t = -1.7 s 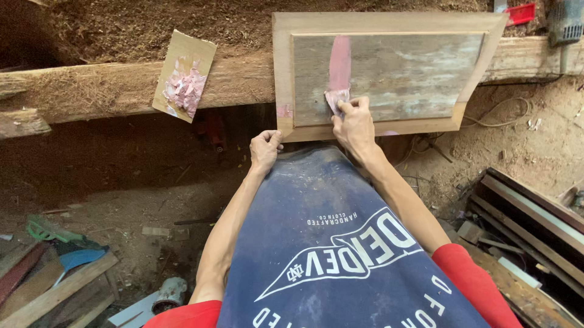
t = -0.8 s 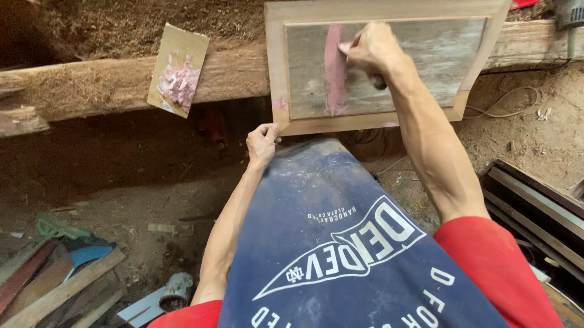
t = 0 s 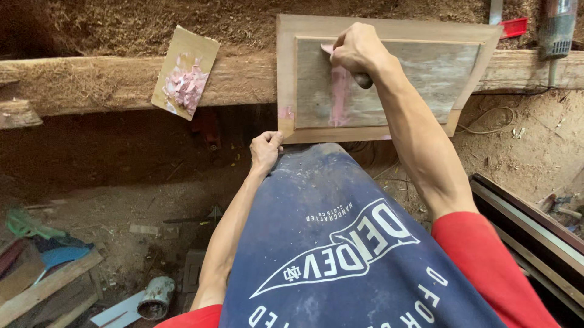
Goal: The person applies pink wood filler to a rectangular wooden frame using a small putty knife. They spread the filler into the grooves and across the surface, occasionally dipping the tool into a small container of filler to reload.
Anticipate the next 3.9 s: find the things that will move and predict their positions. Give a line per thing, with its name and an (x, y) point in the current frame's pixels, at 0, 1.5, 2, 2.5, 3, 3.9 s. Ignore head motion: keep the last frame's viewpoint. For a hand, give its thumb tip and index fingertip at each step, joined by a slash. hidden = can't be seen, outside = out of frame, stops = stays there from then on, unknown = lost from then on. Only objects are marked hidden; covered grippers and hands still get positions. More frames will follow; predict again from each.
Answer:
small putty knife: (345, 61) (359, 60) (358, 69) (349, 70) (346, 106) (362, 111)
right hand: (334, 58)/(335, 50) (362, 71)/(357, 61) (350, 68)/(358, 51) (339, 75)/(347, 60) (336, 113)/(343, 99) (367, 121)/(360, 107)

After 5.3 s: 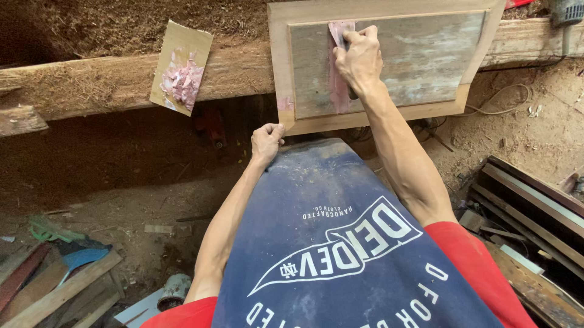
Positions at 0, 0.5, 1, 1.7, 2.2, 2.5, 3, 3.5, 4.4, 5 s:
small putty knife: (346, 46) (341, 90) (341, 125) (363, 111) (372, 102) (363, 61) (365, 51) (348, 46) (345, 126) (356, 42)
right hand: (337, 50)/(345, 36) (334, 97)/(341, 83) (335, 133)/(341, 119) (356, 118)/(359, 108) (367, 109)/(360, 96) (367, 70)/(361, 56) (369, 66)/(365, 52) (341, 51)/(349, 35) (338, 134)/(344, 122) (363, 53)/(352, 41)

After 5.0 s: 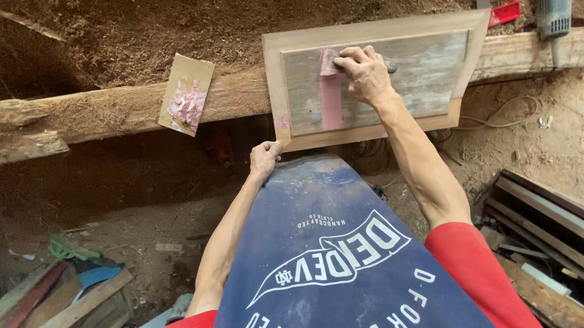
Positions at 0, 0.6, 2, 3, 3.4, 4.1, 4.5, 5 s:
small putty knife: (343, 64) (342, 63) (351, 71) (323, 68) (322, 104) (366, 120) (406, 128) (491, 53)
right hand: (350, 73)/(339, 63) (341, 70)/(343, 58) (350, 66)/(345, 63) (317, 68)/(316, 56) (319, 99)/(316, 99) (361, 122)/(356, 110) (404, 119)/(395, 112) (493, 59)/(490, 51)

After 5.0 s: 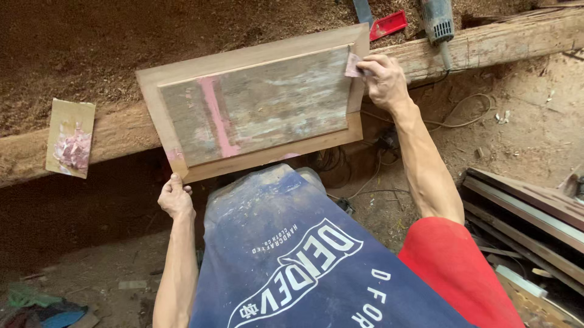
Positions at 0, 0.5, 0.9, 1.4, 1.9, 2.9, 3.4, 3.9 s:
small putty knife: (363, 67) (372, 61) (360, 62) (371, 61) (378, 45) (365, 74) (365, 56) (361, 58)
right hand: (367, 74)/(361, 66) (377, 69)/(370, 60) (362, 71)/(356, 61) (381, 70)/(370, 59) (381, 54)/(372, 45) (364, 83)/(365, 69) (373, 64)/(363, 51) (358, 67)/(358, 54)

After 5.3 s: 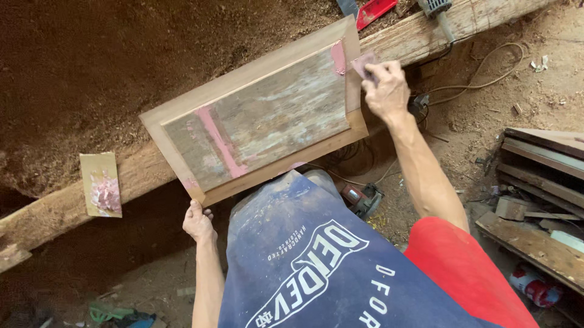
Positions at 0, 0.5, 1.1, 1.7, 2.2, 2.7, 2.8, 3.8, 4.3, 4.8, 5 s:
small putty knife: (370, 73) (331, 102) (328, 95) (337, 114) (363, 59) (366, 43) (359, 48) (354, 84) (370, 104) (362, 93) (362, 100)
right hand: (366, 82)/(368, 67) (327, 93)/(335, 86) (326, 90)/(331, 82) (331, 107)/(329, 96) (367, 65)/(357, 53) (372, 48)/(362, 39) (364, 57)/(357, 44) (349, 83)/(351, 70) (364, 91)/(361, 80) (359, 92)/(355, 80) (363, 106)/(362, 95)

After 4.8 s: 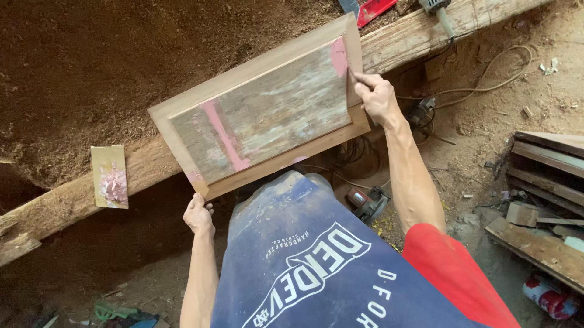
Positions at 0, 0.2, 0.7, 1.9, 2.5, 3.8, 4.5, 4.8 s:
small putty knife: (361, 87) (362, 94) (359, 115) (313, 164) (317, 165) (217, 116) (219, 129) (217, 145)
rectangular framed wooden panel: (266, 109) (267, 109) (275, 111) (267, 114) (268, 117) (255, 117) (252, 121) (251, 121)
right hand: (358, 86)/(354, 74) (362, 100)/(362, 90) (352, 112)/(351, 109) (307, 168)/(316, 151) (315, 175)/(321, 162) (227, 121)/(208, 118) (209, 129)/(213, 117) (210, 148)/(211, 137)

